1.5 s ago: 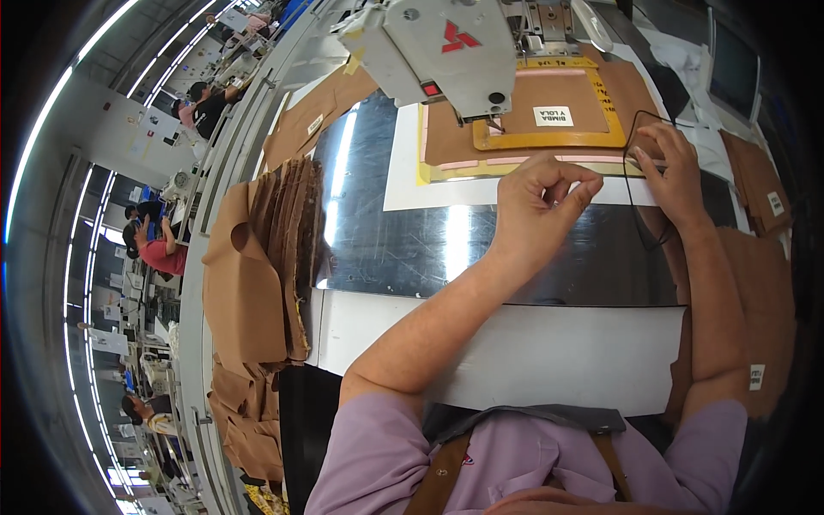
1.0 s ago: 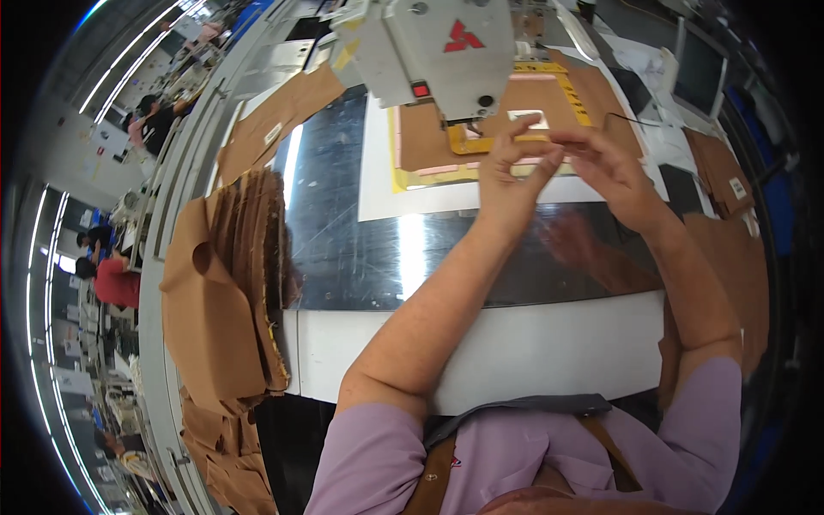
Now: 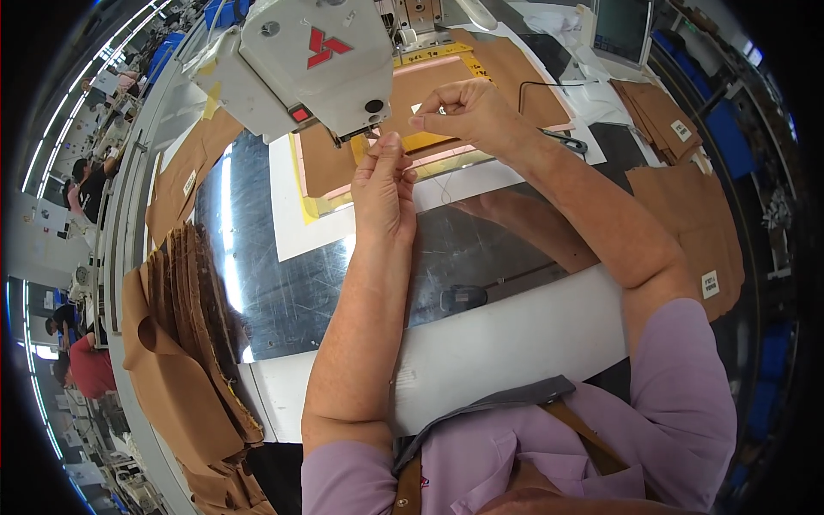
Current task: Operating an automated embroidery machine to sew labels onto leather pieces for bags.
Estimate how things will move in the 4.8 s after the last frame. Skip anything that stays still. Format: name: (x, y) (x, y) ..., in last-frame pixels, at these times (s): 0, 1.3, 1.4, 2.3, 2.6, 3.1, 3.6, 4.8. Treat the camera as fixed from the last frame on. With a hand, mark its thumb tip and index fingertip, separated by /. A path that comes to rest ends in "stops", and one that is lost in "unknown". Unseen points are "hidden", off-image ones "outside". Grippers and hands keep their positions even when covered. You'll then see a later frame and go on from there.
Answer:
thin sewing thread: (403, 131) (408, 143) (408, 144) (370, 132) (378, 137) (446, 187) (438, 190) (439, 187)
left hand: (391, 137)/(392, 138) (446, 165)/(444, 149) (446, 164)/(444, 149) (376, 143)/(364, 139) (390, 152)/(384, 155) (388, 160)/(376, 158) (367, 141)/(352, 136) (366, 128)/(357, 133)
right hand: (413, 127)/(419, 126) (389, 121)/(388, 108) (389, 122)/(387, 108) (384, 123)/(381, 116) (378, 127)/(377, 120) (376, 124)/(373, 121) (375, 125)/(371, 122) (372, 118)/(375, 111)

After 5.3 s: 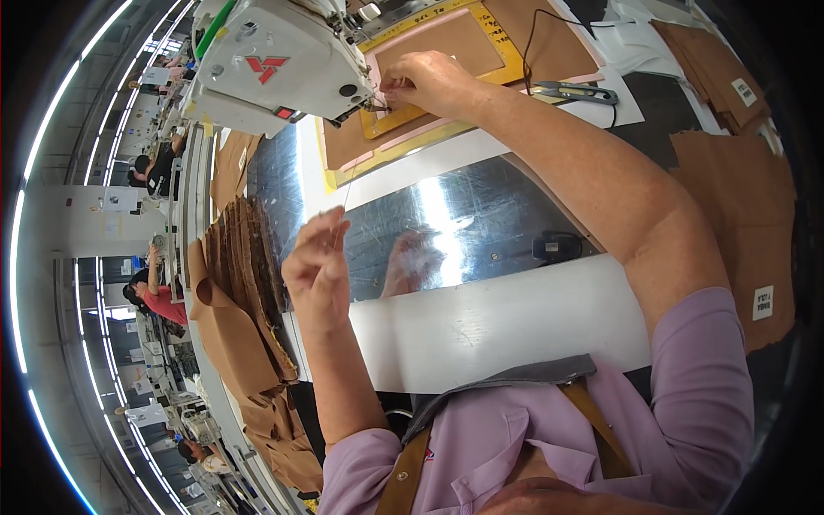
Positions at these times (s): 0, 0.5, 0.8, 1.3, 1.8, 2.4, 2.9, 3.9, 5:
thin sewing thread: (352, 180) (373, 191) (384, 187) (402, 181) (419, 176) stops
left hand: (340, 262)/(335, 270) (365, 366)/(359, 362) (442, 328)/(442, 322) (515, 358)/(521, 354) (501, 359)/(507, 358) stops
right hand: (391, 93)/(387, 86) (387, 102)/(383, 94) (399, 92)/(402, 82) (404, 86)/(404, 74) (394, 97)/(395, 89) (394, 97)/(388, 92) (400, 101)/(397, 95) (394, 95)/(389, 93) (388, 100)/(385, 96)

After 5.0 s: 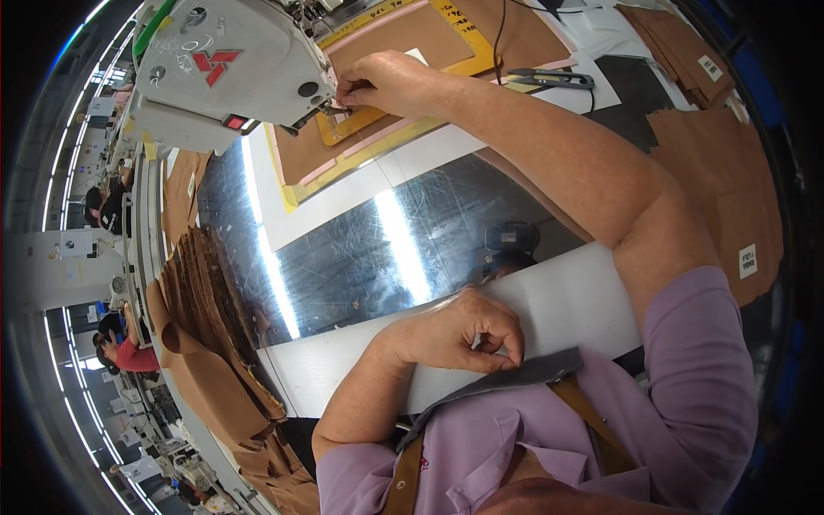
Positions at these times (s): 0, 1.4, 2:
right hand: (345, 103)/(341, 98) (354, 87)/(345, 90) (339, 103)/(335, 86)

